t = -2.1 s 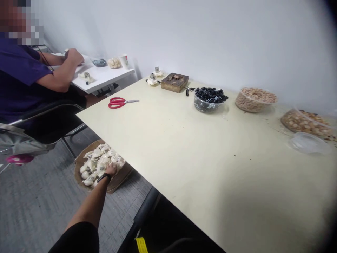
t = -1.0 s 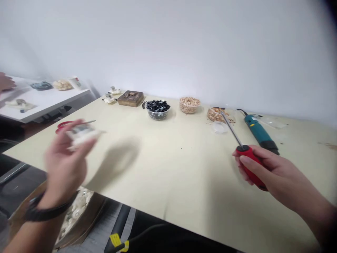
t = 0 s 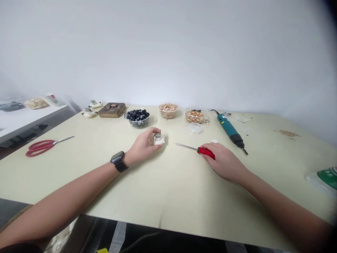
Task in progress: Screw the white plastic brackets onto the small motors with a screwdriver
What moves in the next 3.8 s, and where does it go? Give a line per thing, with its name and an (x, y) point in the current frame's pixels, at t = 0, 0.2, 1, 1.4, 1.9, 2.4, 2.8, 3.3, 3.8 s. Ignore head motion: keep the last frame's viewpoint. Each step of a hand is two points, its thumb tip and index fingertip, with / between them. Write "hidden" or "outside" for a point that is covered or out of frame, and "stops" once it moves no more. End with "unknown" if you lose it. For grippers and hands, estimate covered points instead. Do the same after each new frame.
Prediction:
left hand: (162, 144)/(161, 133) (162, 147)/(161, 135) (134, 118)/(134, 119) (133, 115)/(132, 117) (130, 112)/(129, 113) (135, 115)/(133, 117) (135, 116)/(135, 116) (135, 116)/(135, 117) (138, 118)/(137, 119)

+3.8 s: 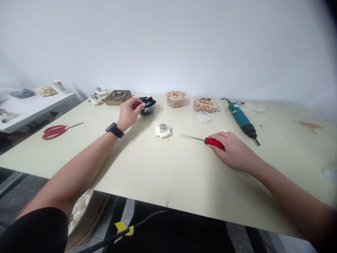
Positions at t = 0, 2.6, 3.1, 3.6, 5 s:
red-handled screwdriver: (206, 141) (216, 137) stops

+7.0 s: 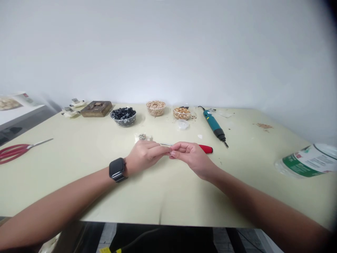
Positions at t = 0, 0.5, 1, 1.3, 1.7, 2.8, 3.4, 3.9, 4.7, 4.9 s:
small black part: hidden hidden (154, 143) hidden hidden (163, 147) (166, 148) (168, 150) stops
left hand: (167, 152)/(170, 150) (164, 150)/(164, 154) (158, 148)/(163, 144) (162, 144)/(168, 140) (163, 143)/(160, 150) (167, 150)/(166, 147) (168, 150)/(166, 154) (170, 151)/(167, 155) stops

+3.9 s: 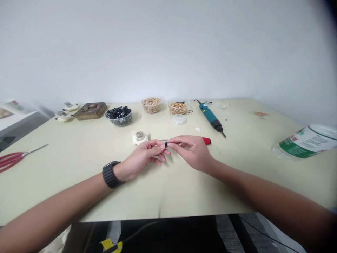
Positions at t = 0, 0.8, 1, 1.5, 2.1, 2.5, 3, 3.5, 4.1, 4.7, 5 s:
left hand: (168, 145)/(166, 150) (168, 147)/(166, 149) (167, 148)/(165, 149) (170, 149)/(165, 150) (170, 150)/(166, 149) (170, 149)/(166, 145) (170, 151)/(165, 147) stops
right hand: (170, 145)/(167, 144) (171, 147)/(168, 148) (171, 147)/(168, 149) (170, 147)/(171, 151) (168, 144)/(173, 153) (167, 145)/(168, 153) (167, 146)/(170, 154) (167, 144)/(170, 155) (168, 143)/(172, 156) stops

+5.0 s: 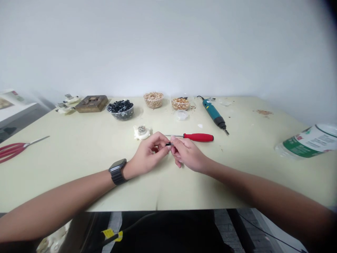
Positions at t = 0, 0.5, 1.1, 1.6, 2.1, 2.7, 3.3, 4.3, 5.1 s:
red-handled screwdriver: (189, 136) (189, 136) (189, 136) (189, 136) (189, 136) (189, 136) (187, 132) (184, 126) (183, 126)
small black part: (168, 144) (168, 144) (168, 144) (169, 145) (168, 143) (168, 145) (152, 122) (147, 117) (147, 116)
left hand: (173, 147)/(169, 146) (172, 148)/(169, 146) (172, 147)/(169, 145) (172, 149)/(170, 146) (171, 147)/(168, 144) (170, 149)/(170, 145) (153, 124)/(151, 124) (149, 120)/(147, 118) (150, 118)/(148, 118)
right hand: (170, 135)/(174, 152) (169, 139)/(175, 154) (169, 139)/(180, 156) (170, 139)/(181, 158) (171, 143)/(174, 152) (172, 136)/(179, 154) (186, 135)/(186, 135) (185, 130)/(182, 126) (185, 131)/(183, 128)

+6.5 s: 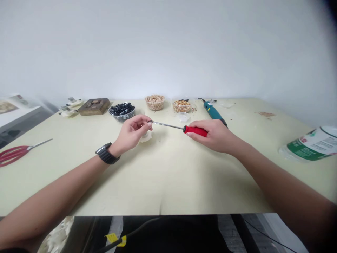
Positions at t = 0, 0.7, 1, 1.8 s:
right hand: (189, 135)/(188, 132) (189, 137)/(192, 130) (191, 132)/(189, 130) (191, 136)/(197, 130)

